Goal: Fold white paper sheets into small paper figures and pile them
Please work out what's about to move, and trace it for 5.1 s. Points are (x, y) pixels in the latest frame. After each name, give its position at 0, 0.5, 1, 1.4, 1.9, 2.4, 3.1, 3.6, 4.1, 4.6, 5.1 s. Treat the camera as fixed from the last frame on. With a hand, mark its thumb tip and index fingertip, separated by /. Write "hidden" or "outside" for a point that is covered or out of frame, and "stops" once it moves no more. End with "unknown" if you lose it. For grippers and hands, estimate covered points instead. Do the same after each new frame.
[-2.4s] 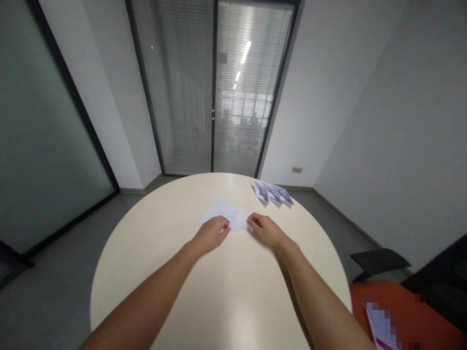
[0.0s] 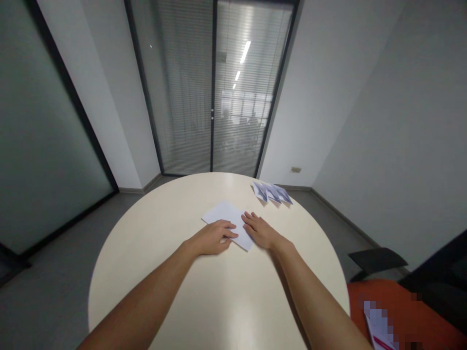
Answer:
white paper sheet: (231, 223) (227, 217) (227, 218) (228, 218) (226, 218) (224, 219) (224, 222) (223, 225) (222, 230) (222, 232) (223, 234)
left hand: (230, 240)/(239, 238) (231, 234)/(233, 235) (226, 231)/(230, 224) (229, 233)/(234, 230) (230, 235)/(233, 230) (229, 233)/(229, 225) (228, 235)/(229, 222) (231, 239)/(230, 225) (228, 234)/(231, 226) (230, 241)/(234, 229) (232, 242)/(237, 230)
right hand: (244, 227)/(241, 217) (245, 223)/(245, 230) (248, 223)/(248, 229) (249, 225)/(246, 223) (239, 227)/(233, 223) (239, 229)/(239, 217) (238, 242)/(233, 228) (240, 228)/(239, 217) (234, 240)/(239, 218) (243, 223)/(241, 219) (243, 227)/(241, 218)

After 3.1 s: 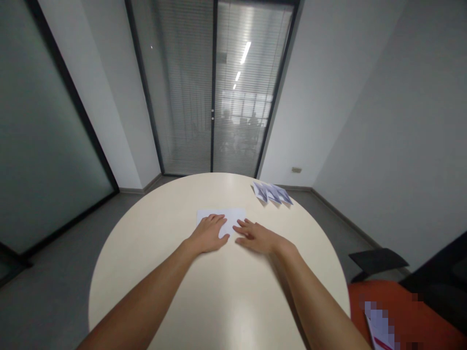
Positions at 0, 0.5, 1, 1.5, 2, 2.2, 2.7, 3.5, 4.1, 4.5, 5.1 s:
white paper sheet: (223, 222) (222, 225) (222, 230) (221, 232) (222, 234) (223, 233) (223, 234) (223, 233) (222, 232) (218, 232) (215, 229)
left hand: (227, 235)/(228, 222) (231, 238)/(230, 225) (227, 234)/(230, 226) (229, 241)/(233, 229) (231, 242)/(236, 229) (232, 242)/(236, 229) (231, 241)/(237, 229) (231, 238)/(236, 227) (230, 237)/(234, 224) (228, 232)/(231, 222) (223, 227)/(224, 218)
right hand: (237, 242)/(232, 228) (239, 228)/(238, 217) (233, 240)/(238, 218) (243, 223)/(240, 219) (242, 227)/(241, 218) (238, 239)/(239, 218) (240, 235)/(241, 218) (241, 230)/(242, 229) (240, 229)/(239, 224) (235, 234)/(238, 236) (236, 241)/(236, 244)

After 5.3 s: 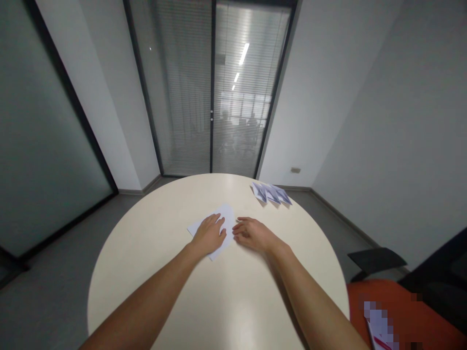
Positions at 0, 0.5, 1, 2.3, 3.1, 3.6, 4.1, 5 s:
white paper sheet: (215, 230) (220, 234) (222, 236) (219, 232) (220, 227) (227, 219) (228, 220) (231, 221)
left hand: (224, 229)/(224, 219) (230, 236)/(232, 224) (233, 239)/(237, 227) (228, 233)/(231, 224) (229, 232)/(231, 229) (225, 235)/(230, 229) (221, 228)/(220, 228) (222, 227)/(222, 226)
right hand: (236, 237)/(232, 239) (241, 226)/(238, 227) (242, 227)/(240, 228) (238, 237)/(236, 238) (239, 239)/(236, 239) (243, 234)/(240, 235) (241, 235)/(237, 233) (236, 238)/(229, 230)

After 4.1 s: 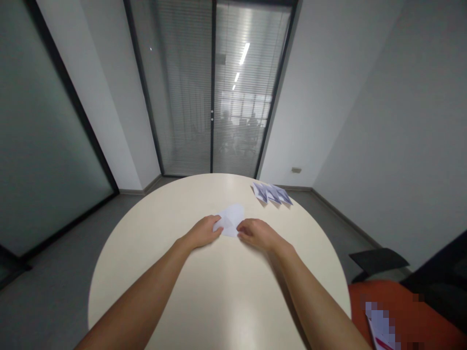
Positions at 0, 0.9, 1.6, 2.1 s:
left hand: (222, 228)/(221, 228) (223, 227)/(222, 226) (227, 229)/(221, 218) (232, 235)/(229, 232)
right hand: (242, 235)/(238, 233) (237, 238)/(230, 230) (235, 235)/(229, 223) (238, 230)/(229, 221)

